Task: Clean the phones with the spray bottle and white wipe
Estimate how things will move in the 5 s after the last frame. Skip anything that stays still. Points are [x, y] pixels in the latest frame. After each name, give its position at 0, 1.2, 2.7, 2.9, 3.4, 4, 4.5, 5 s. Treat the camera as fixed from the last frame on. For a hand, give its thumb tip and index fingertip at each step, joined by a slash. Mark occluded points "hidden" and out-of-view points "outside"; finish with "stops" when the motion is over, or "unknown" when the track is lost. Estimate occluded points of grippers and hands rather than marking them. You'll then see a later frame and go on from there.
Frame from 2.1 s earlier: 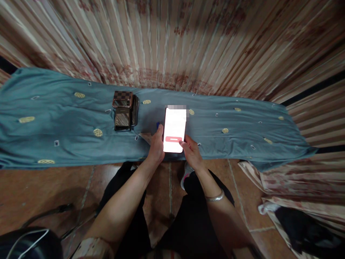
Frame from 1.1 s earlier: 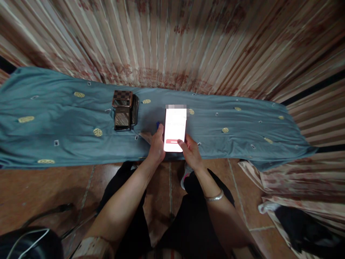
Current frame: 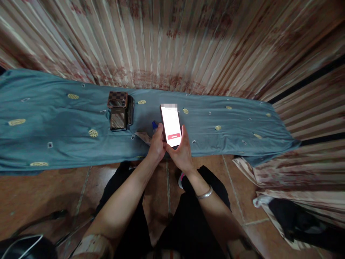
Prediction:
large black smartphone: [171, 125] [212, 127] [249, 125] [249, 128] stops
clear spray bottle with blue cap: [155, 127] [155, 127] [155, 127] [155, 127] [157, 133] [167, 131] [165, 130] [169, 132]
white wipe: [143, 137] [143, 137] [143, 137] [145, 137] [150, 139] [151, 132] [155, 132] [146, 128]
left hand: [162, 121]/[171, 123] [162, 122]/[171, 126] [159, 126]/[168, 131] [150, 121]/[158, 125] [146, 142]/[155, 134] [152, 137]/[151, 134] [157, 133]/[155, 131] [149, 129]/[145, 130]
right hand: [161, 143]/[181, 125] [207, 136]/[221, 128] [240, 129]/[259, 124] [227, 122]/[239, 114] [154, 129]/[155, 128] [161, 122]/[160, 128] [156, 130]/[159, 127] [164, 120]/[162, 122]

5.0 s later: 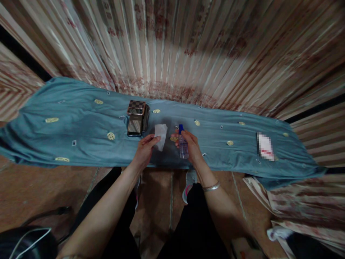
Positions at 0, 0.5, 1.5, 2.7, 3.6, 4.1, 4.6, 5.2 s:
clear spray bottle with blue cap: [183, 142] [181, 145] [170, 158] hidden [165, 151] stops
white wipe: [160, 136] [160, 138] [157, 140] [156, 143] [171, 138] [171, 139] [173, 135] [175, 135]
small dark folding phone: [135, 125] [135, 125] [135, 125] [135, 125] [136, 126] [133, 129] [158, 136] [162, 139]
left hand: [163, 137]/[159, 137] [162, 138]/[158, 136] [160, 143]/[159, 136] [147, 140]/[151, 137] [142, 134]/[127, 117] [140, 137]/[123, 119] [163, 145]/[150, 129] [157, 137]/[153, 133]
right hand: [178, 130]/[175, 131] [177, 134]/[168, 131] [162, 149]/[160, 135] unknown

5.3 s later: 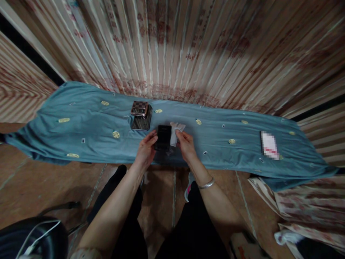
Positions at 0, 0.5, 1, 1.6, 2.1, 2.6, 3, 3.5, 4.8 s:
white wipe: [176, 133] [177, 126] [167, 131] [161, 136] [161, 137] [170, 133] [171, 133] [173, 133] [152, 147]
small dark folding phone: [164, 137] [167, 138] [163, 144] [160, 146] [159, 147] [164, 144] [164, 143] [163, 143] [156, 133]
left hand: [159, 136]/[156, 132] [163, 138]/[162, 134] [159, 138]/[160, 135] [162, 139]/[161, 133] [163, 139]/[162, 133] [164, 139]/[164, 133] [164, 139]/[165, 132] [165, 139]/[165, 132] [151, 133]/[156, 132]
right hand: [175, 129]/[175, 137] [175, 130]/[172, 136] [170, 137]/[165, 128] [167, 142]/[158, 135] [167, 142]/[158, 135] [175, 136]/[167, 129] [176, 136]/[169, 130] [176, 136]/[169, 130] [157, 157]/[145, 151]

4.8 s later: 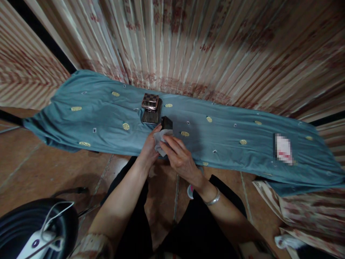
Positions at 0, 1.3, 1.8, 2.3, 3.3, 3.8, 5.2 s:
white wipe: [162, 141] [177, 127] [183, 125] [180, 131] [185, 137] [180, 137] [186, 127]
small dark folding phone: [167, 127] [172, 140] [175, 134] [172, 127] [175, 130] [178, 129] [183, 137]
left hand: [161, 126]/[166, 126] [171, 130]/[173, 129] [170, 128]/[173, 126] [167, 120]/[169, 119] [172, 125]/[180, 120] [174, 128]/[176, 126] [182, 130]/[184, 128]
right hand: [167, 151]/[156, 144] [182, 137]/[172, 126] [184, 132]/[180, 122] [180, 138]/[175, 131] [185, 144]/[180, 138] [179, 142]/[174, 137] [184, 132]/[183, 126]

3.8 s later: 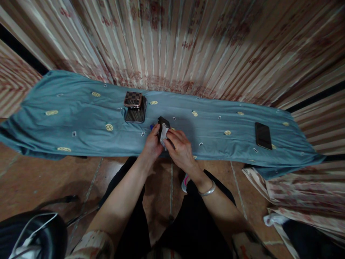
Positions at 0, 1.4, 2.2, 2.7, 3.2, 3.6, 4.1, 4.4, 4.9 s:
white wipe: [164, 134] [169, 123] [176, 127] [178, 125] [173, 128] [164, 136] [163, 137] [167, 135] [174, 126]
small dark folding phone: [163, 127] [168, 134] [168, 136] [168, 133] [163, 129] [155, 127] [155, 127] [160, 130] [168, 134]
left hand: [160, 126]/[161, 123] [166, 127]/[168, 125] [168, 126]/[170, 128] [164, 124]/[168, 126] [157, 121]/[163, 120] [150, 119]/[156, 120] [151, 119]/[157, 117] [155, 122]/[160, 123] [165, 126]/[167, 127]
right hand: [164, 138]/[159, 135] [168, 128]/[167, 122] [177, 123]/[173, 128] [178, 120]/[179, 133] [171, 125]/[171, 134] [164, 135]/[161, 141] [164, 137]/[160, 137] [167, 132]/[164, 134] [175, 125]/[170, 123]

